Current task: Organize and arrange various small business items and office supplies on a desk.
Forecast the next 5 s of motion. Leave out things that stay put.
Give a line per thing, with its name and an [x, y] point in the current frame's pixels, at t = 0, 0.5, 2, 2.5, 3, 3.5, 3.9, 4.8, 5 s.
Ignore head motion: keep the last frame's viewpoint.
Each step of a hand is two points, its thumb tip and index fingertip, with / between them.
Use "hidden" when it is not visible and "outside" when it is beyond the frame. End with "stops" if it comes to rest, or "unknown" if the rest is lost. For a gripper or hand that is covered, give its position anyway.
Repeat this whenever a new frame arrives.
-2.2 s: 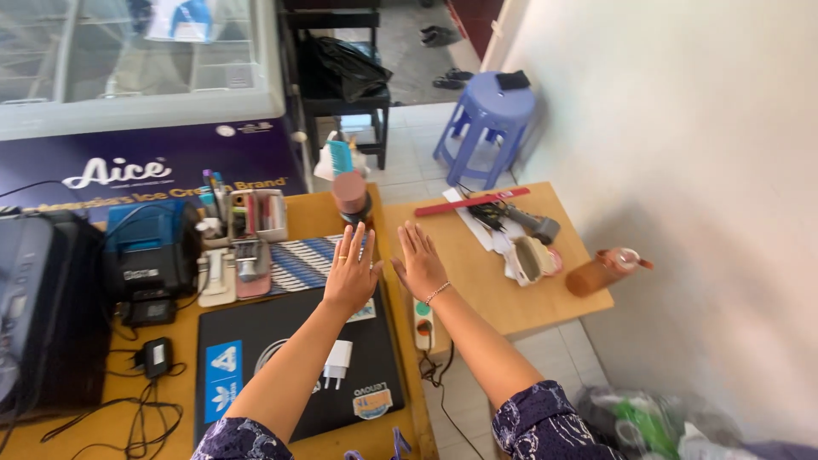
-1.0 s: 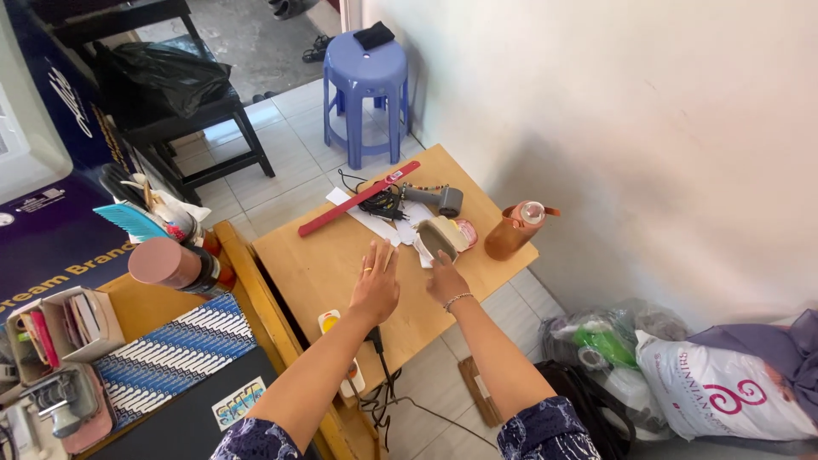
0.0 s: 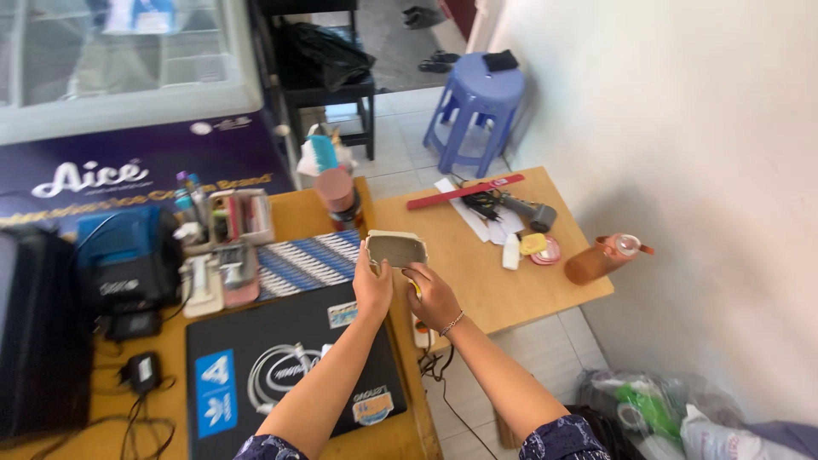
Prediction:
small open cardboard box: [396, 250] [323, 295] [325, 304] [318, 304] [320, 302] stops
left hand: [384, 260]/[361, 240] [310, 302]/[294, 283] [304, 316]/[297, 299] [302, 313]/[277, 290] [301, 315]/[281, 290] [349, 281]/[345, 252] [451, 257]/[453, 232] [498, 251]/[498, 242] [496, 250]/[497, 244]
right hand: [410, 285]/[404, 273] [340, 325]/[334, 319] [346, 301]/[348, 289] [332, 328]/[319, 277] [331, 322]/[323, 284] [383, 271]/[400, 237] [467, 255]/[478, 236] [514, 251]/[524, 246] [519, 251]/[526, 246]

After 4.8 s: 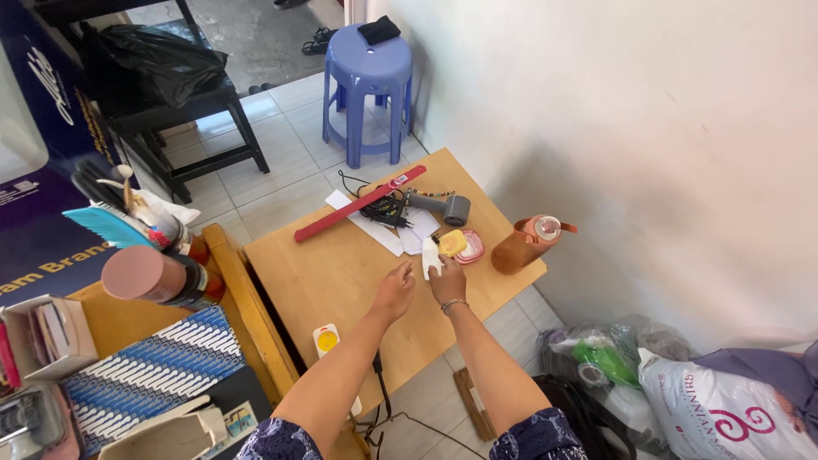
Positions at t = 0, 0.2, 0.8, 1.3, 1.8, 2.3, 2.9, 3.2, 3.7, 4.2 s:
small open cardboard box: [161, 438] [161, 438] [161, 438] [161, 438] [161, 438] [161, 438] [161, 438] [161, 438] [161, 438] [184, 458]
small white bottle: [431, 257] [432, 254] [430, 254] [417, 261] [390, 264] [325, 297] [178, 427] [181, 447] outside outside
left hand: [410, 274]/[409, 260] [410, 270]/[411, 259] [415, 267]/[416, 262] [400, 275]/[401, 271] [387, 273]/[390, 270] [322, 314]/[314, 303] [176, 444]/[161, 413] outside/[156, 432] outside outside/[96, 458]
right hand: [431, 266]/[441, 254] [437, 262]/[444, 253] [428, 267]/[438, 260] [413, 275]/[430, 272] [391, 283]/[395, 276] [320, 332]/[321, 310] outside/[175, 421] outside/[182, 440] outside outside

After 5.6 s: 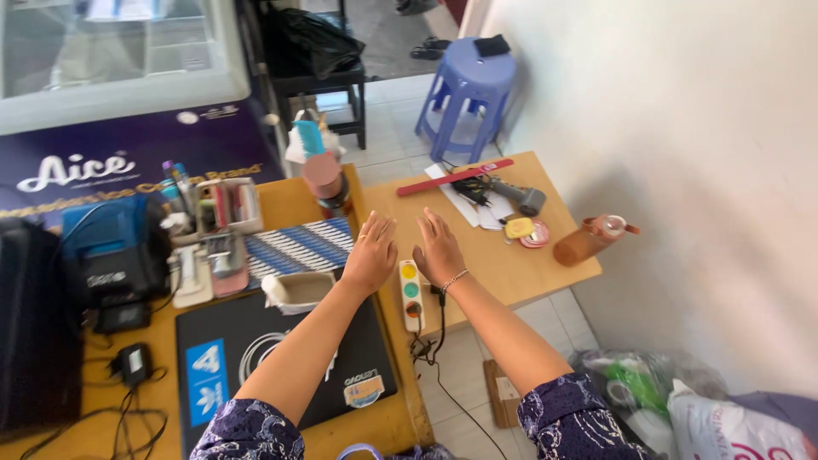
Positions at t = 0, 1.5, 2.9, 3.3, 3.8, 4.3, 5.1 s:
yellow compact case: [519, 227] [529, 221] [440, 223] [376, 223] [277, 232] [275, 251] [280, 249]
pink compact case: [536, 235] [536, 235] [455, 233] [390, 227] [322, 287] [322, 295] [305, 297]
left hand: [393, 244]/[394, 221] [509, 252]/[509, 232] [442, 244]/[426, 205] [378, 241]/[355, 204] [279, 242]/[264, 230] [274, 263]/[265, 251] [280, 259]/[268, 245]
right hand: [417, 249]/[420, 217] [526, 245]/[531, 222] [445, 237]/[443, 220] [381, 239]/[375, 202] [321, 275]/[304, 238] [308, 297]/[318, 283] [311, 276]/[318, 268]

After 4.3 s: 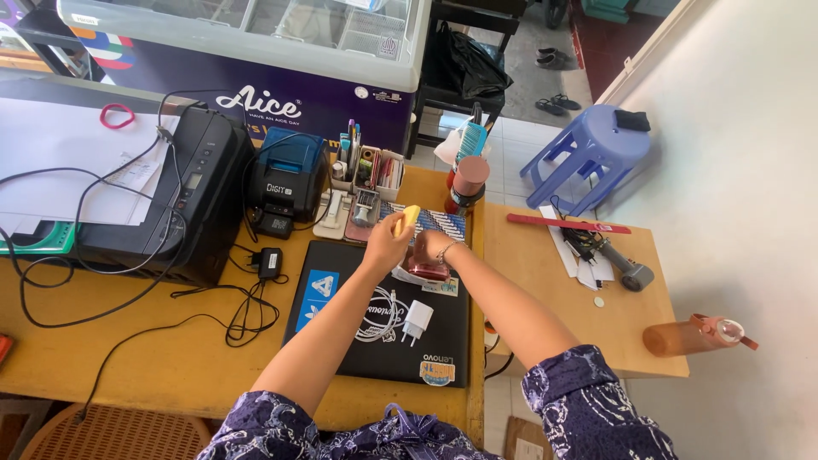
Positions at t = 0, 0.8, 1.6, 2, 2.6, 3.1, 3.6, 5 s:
yellow compact case: [408, 218] [414, 218] [436, 244] [429, 244] [426, 254] [422, 254] hidden [429, 260]
left hand: [411, 226]/[402, 215] [419, 224]/[408, 211] [420, 248]/[409, 234] [422, 279]/[403, 226] [425, 272]/[396, 224] [426, 270]/[404, 224] [479, 262]/[480, 231] [588, 300]/[598, 279]
right hand: [411, 266]/[420, 259] [425, 250]/[430, 246] [440, 251]/[441, 244] [439, 248]/[439, 237] [426, 262]/[430, 250] [434, 259]/[435, 255] [480, 264]/[482, 241] [603, 300]/[612, 290]

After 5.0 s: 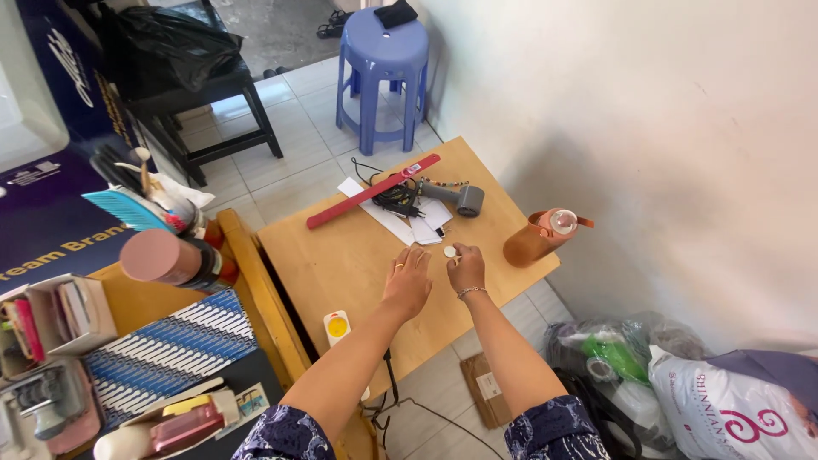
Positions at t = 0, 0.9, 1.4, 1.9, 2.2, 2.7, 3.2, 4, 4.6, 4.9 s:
small black clip: [440, 231] [440, 231] [440, 226] [441, 236] [432, 244] [383, 258] [280, 312] [123, 413] [133, 414] hidden
left hand: [429, 284]/[427, 252] [413, 289]/[409, 248] [412, 292]/[409, 250] [413, 292]/[409, 250] [406, 284]/[405, 253] [372, 265]/[374, 261] [253, 325]/[253, 322] outside/[77, 443] outside/[89, 450] outside/[111, 437]
right hand: [451, 260]/[454, 243] [445, 249]/[456, 243] [440, 233]/[443, 225] [435, 238]/[441, 231] [433, 243]/[430, 242] [387, 257]/[381, 258] [271, 336]/[275, 337] [137, 449]/[130, 426] [140, 446]/[139, 420] outside/[137, 438]

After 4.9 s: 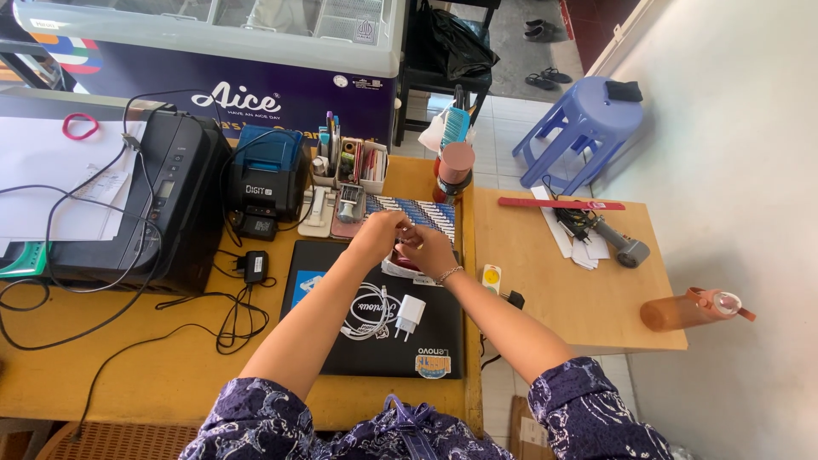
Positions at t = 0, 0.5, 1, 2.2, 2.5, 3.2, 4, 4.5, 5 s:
small open cardboard box: [404, 264] [404, 264] [412, 261] [412, 260] [407, 254] [404, 226] [400, 167] [396, 158] [397, 160]
small white bottle: [385, 245] [385, 245] [385, 245] [398, 237] [397, 236] [406, 200] [403, 144] [396, 134] [394, 136]
pink compact case: [404, 259] [404, 259] [404, 259] [416, 257] [410, 249] [411, 217] [404, 159] [397, 152] hidden
left hand: [396, 234]/[407, 226] [395, 223]/[401, 219] [390, 225]/[396, 236] [396, 218]/[403, 229] [392, 217]/[398, 230] [385, 189]/[389, 192] [377, 145]/[376, 148] [382, 138]/[386, 148] [384, 139]/[390, 150]
right hand: [399, 249]/[405, 238] [414, 243]/[419, 235] [430, 244]/[422, 245] [419, 241]/[418, 240] [397, 263]/[411, 228] [403, 228]/[415, 204] [391, 163]/[409, 150] [382, 148]/[404, 145] [382, 150]/[403, 150]

